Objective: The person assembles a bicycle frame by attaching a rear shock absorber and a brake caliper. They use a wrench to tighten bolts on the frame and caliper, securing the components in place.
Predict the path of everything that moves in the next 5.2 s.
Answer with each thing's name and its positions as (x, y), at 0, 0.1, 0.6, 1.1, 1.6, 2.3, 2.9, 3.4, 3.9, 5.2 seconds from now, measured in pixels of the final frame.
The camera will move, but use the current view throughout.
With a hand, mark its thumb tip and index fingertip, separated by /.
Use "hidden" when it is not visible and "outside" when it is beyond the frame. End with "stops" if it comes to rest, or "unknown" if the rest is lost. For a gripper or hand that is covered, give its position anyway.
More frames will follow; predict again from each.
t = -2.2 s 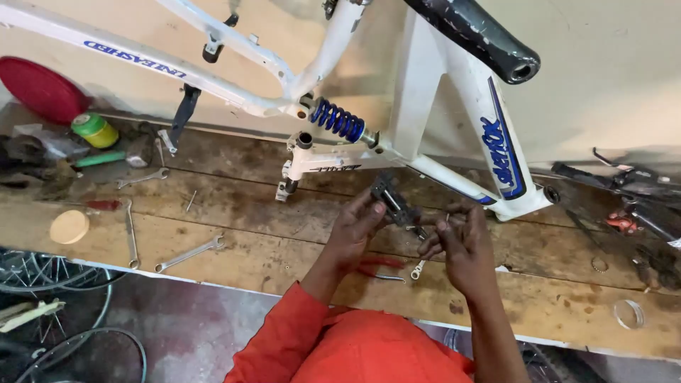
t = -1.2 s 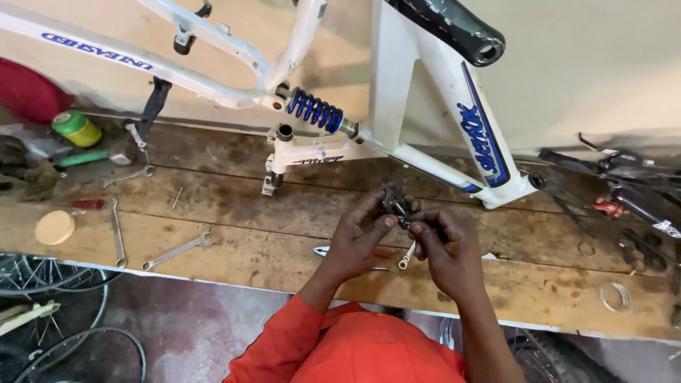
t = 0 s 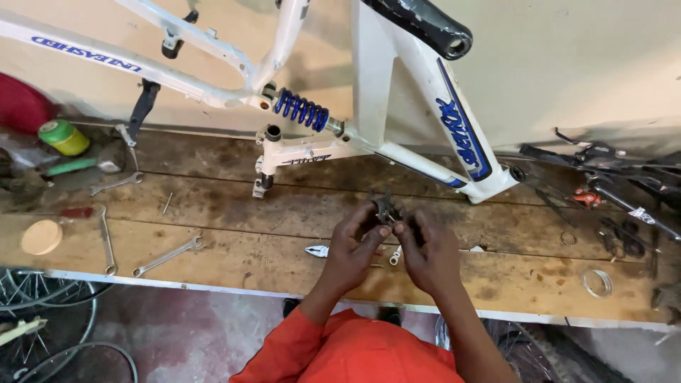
black folding multi-tool: (385, 210) (393, 210) (418, 208) (407, 212) (398, 213) (403, 219) (404, 216) (401, 216) (398, 213) (409, 203)
left hand: (387, 227)/(390, 208) (391, 226)/(394, 209) (401, 229)/(404, 212) (401, 225)/(404, 210) (396, 227)/(400, 210) (401, 233)/(403, 215) (402, 234)/(405, 215) (401, 228)/(403, 211) (397, 227)/(402, 211) (407, 224)/(409, 206)
right hand: (399, 223)/(403, 233) (400, 223)/(403, 236) (414, 224)/(421, 247) (416, 220)/(419, 240) (413, 218)/(414, 245) (415, 224)/(416, 254) (415, 225)/(420, 252) (412, 226)/(415, 241) (414, 224)/(415, 245) (414, 217)/(415, 236)

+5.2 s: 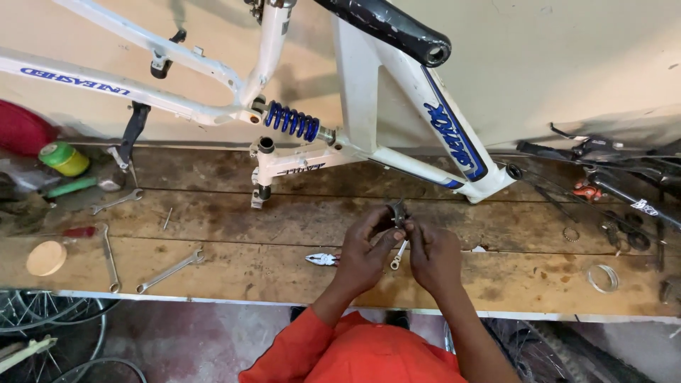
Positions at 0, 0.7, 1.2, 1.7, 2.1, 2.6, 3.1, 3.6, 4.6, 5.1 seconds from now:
black folding multi-tool: (398, 214) (427, 215) (507, 246) (616, 266) (617, 271) (596, 264) stops
left hand: (403, 231)/(404, 212) (433, 227)/(439, 210) (493, 257)/(490, 241) (467, 259)/(466, 250) (378, 252)/(391, 248) (322, 235)/(330, 233) (256, 193)/(280, 212) (95, 135)/(135, 111) (124, 95)/(139, 94) (156, 93)/(165, 92)
right hand: (411, 223)/(413, 241) (444, 222)/(441, 242) (522, 257)/(528, 258) (628, 273)/(643, 277) (607, 283)/(640, 288) (406, 237)/(396, 239) (362, 207)/(372, 224) (348, 197)/(349, 194) (331, 221)/(333, 227) (320, 251)/(321, 253)

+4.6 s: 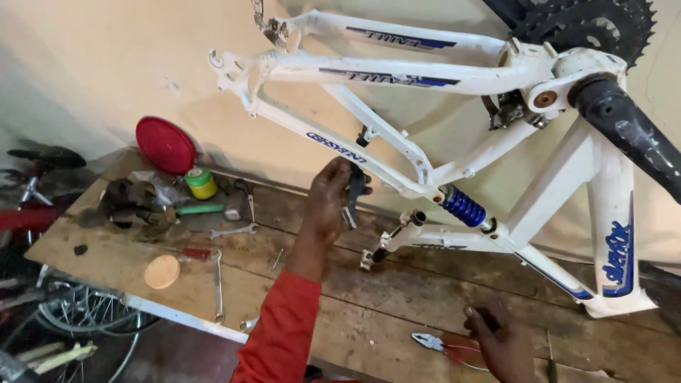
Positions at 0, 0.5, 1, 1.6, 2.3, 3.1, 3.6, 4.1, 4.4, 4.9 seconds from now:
left hand: (345, 166)/(352, 167) (361, 167)/(366, 167) (314, 133)/(334, 133) (393, 222)/(396, 207) (459, 186)/(466, 185) (494, 155)/(491, 145) (497, 116)/(506, 99) (495, 112)/(497, 110) (506, 110)/(508, 103) (496, 113)/(499, 84)
right hand: (470, 311)/(467, 317) (434, 335)/(433, 337) (424, 315)/(420, 321) (441, 313)/(436, 321) (525, 296)/(536, 288) (511, 249)/(514, 234) (506, 317)/(505, 314) (479, 349)/(482, 349) (489, 303)/(488, 297) (520, 108)/(523, 103)

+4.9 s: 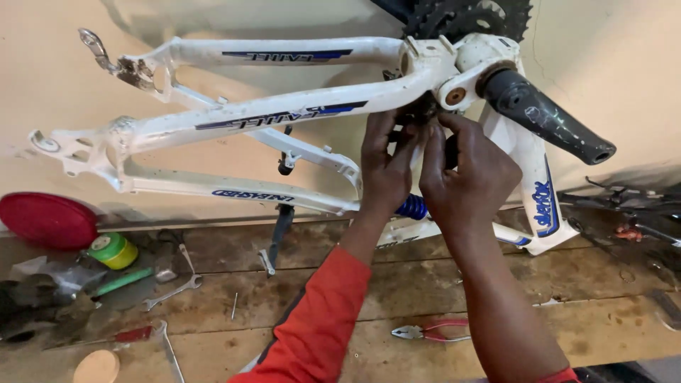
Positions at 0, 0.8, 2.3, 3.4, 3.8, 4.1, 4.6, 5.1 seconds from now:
left hand: (415, 123)/(411, 93) (404, 136)/(407, 122) (402, 138)/(403, 128) (402, 137)/(403, 135) (403, 140)/(403, 138) (398, 137)/(405, 137) (415, 239)/(418, 231) (298, 231)/(309, 206)
right hand: (439, 123)/(441, 118) (444, 115)/(445, 126) (437, 113)/(439, 126) (438, 117)/(436, 126) (443, 122)/(441, 132) (475, 141)/(460, 166) (483, 196)/(492, 201) (451, 205)/(464, 210)

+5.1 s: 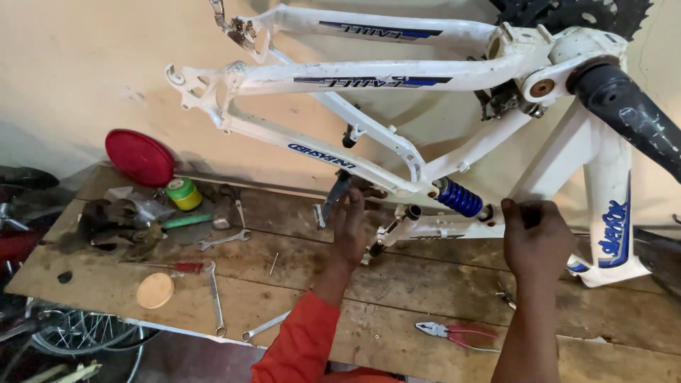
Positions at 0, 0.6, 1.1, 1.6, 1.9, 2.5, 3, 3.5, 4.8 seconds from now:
white bicycle frame with blue shock spring: (460, 165) (461, 163) (460, 160) (461, 161) (464, 159) (461, 179) (458, 176) (459, 178) (366, 159)
left hand: (355, 193)/(366, 176) (389, 187)/(390, 173) (390, 188)/(388, 170) (390, 189)/(388, 168) (391, 191)/(379, 164) (422, 220)/(395, 200) (440, 194)/(412, 170) (446, 183)/(443, 182) (352, 32)/(310, 82)
right hand: (510, 200)/(523, 209) (520, 173)/(567, 166) (517, 175)/(563, 172) (520, 175)/(564, 176) (516, 179)/(543, 183) (492, 173)/(554, 182) (497, 171)/(555, 172) (491, 197)/(514, 194) (495, 307)/(513, 267)

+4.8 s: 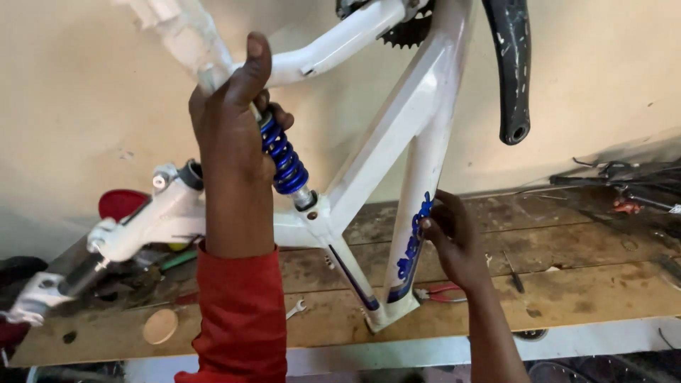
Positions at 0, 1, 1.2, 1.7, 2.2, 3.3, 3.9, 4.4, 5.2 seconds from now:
white bicycle frame with blue shock spring: (309, 133) (428, 185) (414, 192) (380, 217) (376, 214) (378, 208) (387, 204) (384, 199) (384, 199)
left hand: (262, 37)/(255, 69) (510, 161)/(486, 142) (485, 173)/(468, 159) (432, 190)/(423, 183) (427, 196)/(417, 178) (415, 180)/(401, 171) (423, 180)/(413, 160) (473, 274)/(473, 270) (463, 251)/(459, 239)
right hand: (426, 219)/(434, 193) (436, 295)/(416, 269) (609, 272)/(589, 265) (549, 214)/(568, 189) (541, 187)/(550, 179) (510, 156)/(518, 146) (531, 208)/(530, 200) (504, 253)/(503, 247) (469, 255)/(470, 250)

